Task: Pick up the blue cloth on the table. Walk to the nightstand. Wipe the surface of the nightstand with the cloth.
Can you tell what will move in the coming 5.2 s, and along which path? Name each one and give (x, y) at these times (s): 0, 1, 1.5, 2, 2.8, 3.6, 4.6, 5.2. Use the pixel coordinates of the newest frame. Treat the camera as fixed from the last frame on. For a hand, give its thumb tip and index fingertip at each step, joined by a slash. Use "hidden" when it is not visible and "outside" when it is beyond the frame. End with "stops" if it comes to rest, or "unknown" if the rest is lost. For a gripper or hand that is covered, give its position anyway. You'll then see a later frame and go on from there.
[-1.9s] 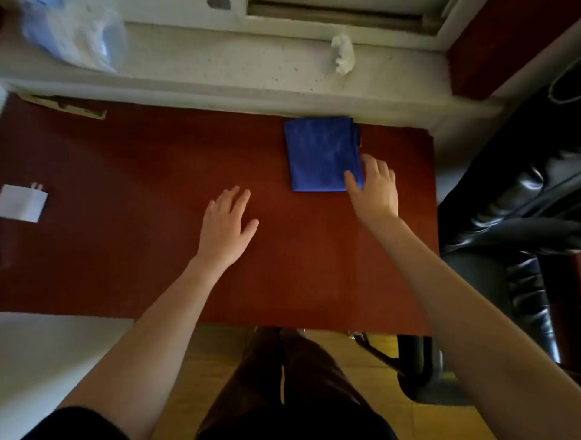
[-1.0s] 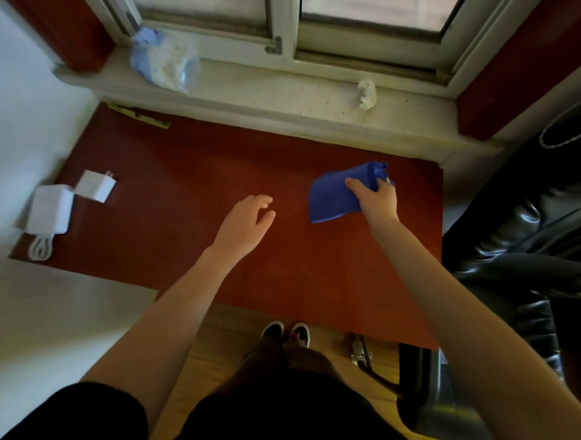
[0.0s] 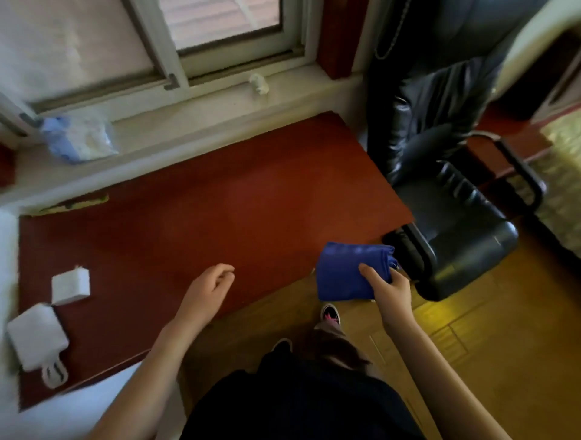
folded blue cloth: (352, 270) outside outside outside outside outside (515, 137) (453, 129)
left hand: (234, 272)/(237, 266) outside (517, 351)/(513, 353) outside outside outside/(576, 128) (485, 153)/(472, 149) (484, 154)/(470, 151)
right hand: (363, 265)/(364, 265) outside outside outside outside outside (513, 141)/(502, 132) (451, 133)/(440, 128)

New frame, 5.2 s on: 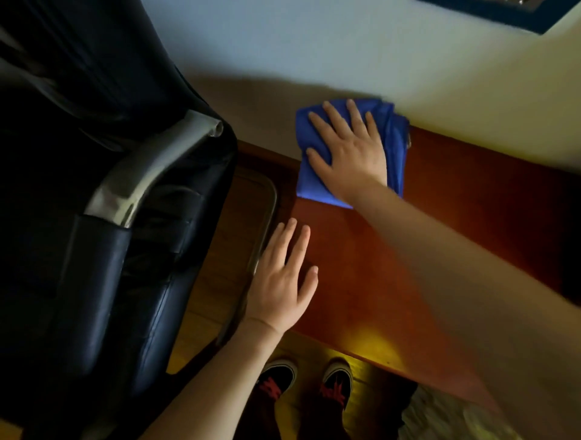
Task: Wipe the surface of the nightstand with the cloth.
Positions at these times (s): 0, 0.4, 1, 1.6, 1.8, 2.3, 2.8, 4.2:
folded blue cloth: (351, 152) (388, 302) (400, 204) (483, 189) (480, 286) (522, 214) (470, 352) (331, 241)
left hand: (313, 265)/(303, 229) (303, 260)/(303, 226) (302, 262)/(303, 228) (303, 262)/(304, 227) (304, 261)/(306, 228) (302, 263)/(304, 229) (304, 262)/(305, 229) (249, 253)/(274, 247)
right hand: (312, 151)/(318, 119) (345, 306)/(355, 262) (360, 203)/(374, 164) (453, 178)/(473, 146) (445, 278)/(471, 243) (505, 202)/(532, 172) (430, 361)/(452, 320) (286, 250)/(294, 212)

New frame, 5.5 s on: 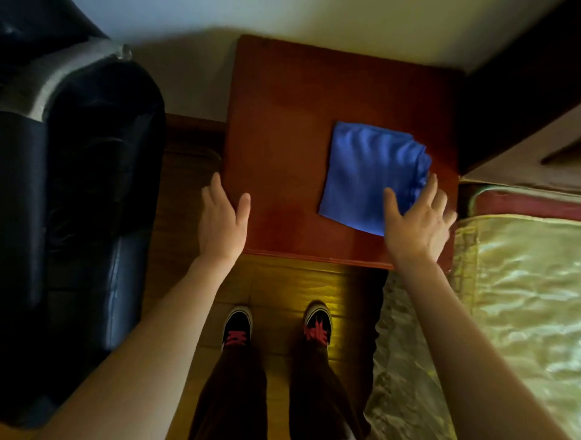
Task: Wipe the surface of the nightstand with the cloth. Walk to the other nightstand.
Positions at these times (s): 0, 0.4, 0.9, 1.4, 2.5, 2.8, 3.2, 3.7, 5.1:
right hand: (389, 190)/(436, 179) (386, 177)/(395, 183) unknown

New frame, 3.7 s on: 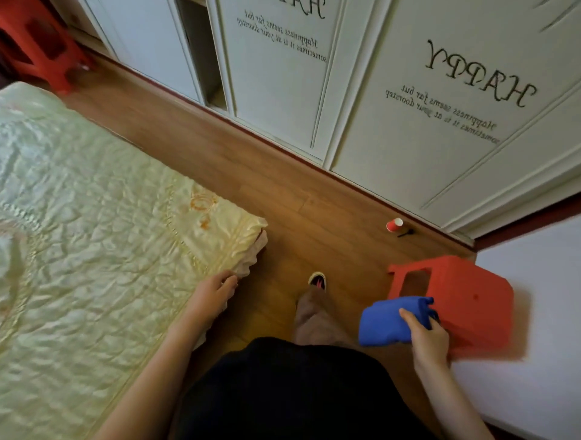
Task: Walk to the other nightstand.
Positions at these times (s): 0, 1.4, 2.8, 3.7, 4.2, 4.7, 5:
folded blue cloth: (395, 321) (265, 32) outside outside outside outside outside
left hand: (235, 275)/(244, 281) (184, 59)/(192, 62) outside outside outside outside outside
right hand: (399, 310)/(405, 311) (263, 22)/(266, 25) outside outside outside outside outside

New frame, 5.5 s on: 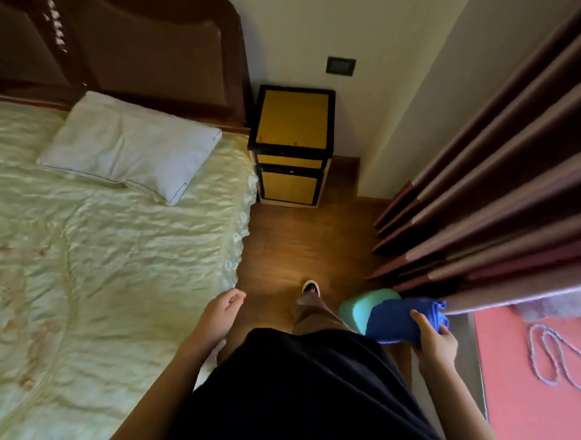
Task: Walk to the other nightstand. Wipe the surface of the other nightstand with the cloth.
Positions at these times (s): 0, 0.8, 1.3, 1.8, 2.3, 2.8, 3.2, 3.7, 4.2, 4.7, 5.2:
folded blue cloth: (404, 320) (338, 147) (301, 107) (296, 127) (284, 129) (281, 140) (275, 100) (293, 132) (298, 137) (307, 102) (318, 121)
left hand: (242, 298)/(250, 301) (223, 146)/(228, 151) (252, 116)/(247, 116) (258, 126)/(255, 129) (252, 126)/(253, 128) (250, 126)/(253, 129) (252, 125)/(253, 128) (255, 126)/(255, 126) (255, 125)/(255, 126) (254, 128)/(256, 130) (255, 128)/(258, 130)
right hand: (413, 312)/(418, 318) (338, 133)/(346, 138) (302, 99)/(307, 99) (298, 125)/(309, 115) (268, 131)/(267, 120) (265, 142)/(265, 129) (259, 98)/(262, 90) (277, 132)/(280, 121) (282, 137)/(286, 125) (292, 99)/(298, 91) (303, 117)/(309, 108)

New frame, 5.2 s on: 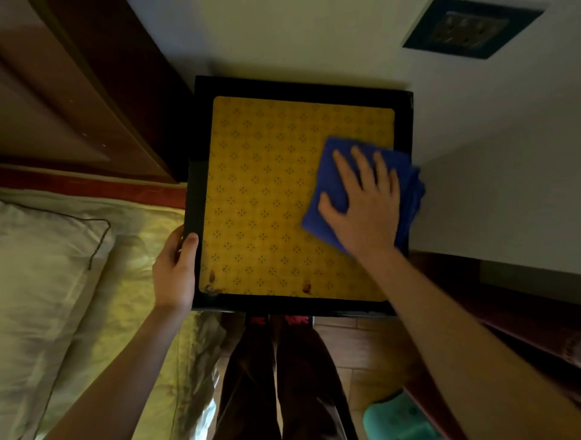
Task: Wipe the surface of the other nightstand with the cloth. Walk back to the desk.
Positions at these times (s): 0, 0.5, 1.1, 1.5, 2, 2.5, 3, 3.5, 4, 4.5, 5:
folded blue cloth: (362, 198) (378, 266) (332, 238) (271, 183) (260, 173) (249, 194) hidden outside hidden hidden outside
left hand: (192, 236)/(202, 232) (192, 234)/(203, 231) (189, 235)/(197, 228) (189, 234)/(194, 224) (189, 235)/(196, 227) (126, 237)/(148, 231) unknown
right hand: (324, 193)/(338, 157) (345, 268)/(360, 230) (290, 245)/(303, 202) (227, 192)/(236, 152) (264, 201)/(313, 196) (239, 186)/(257, 161) unknown

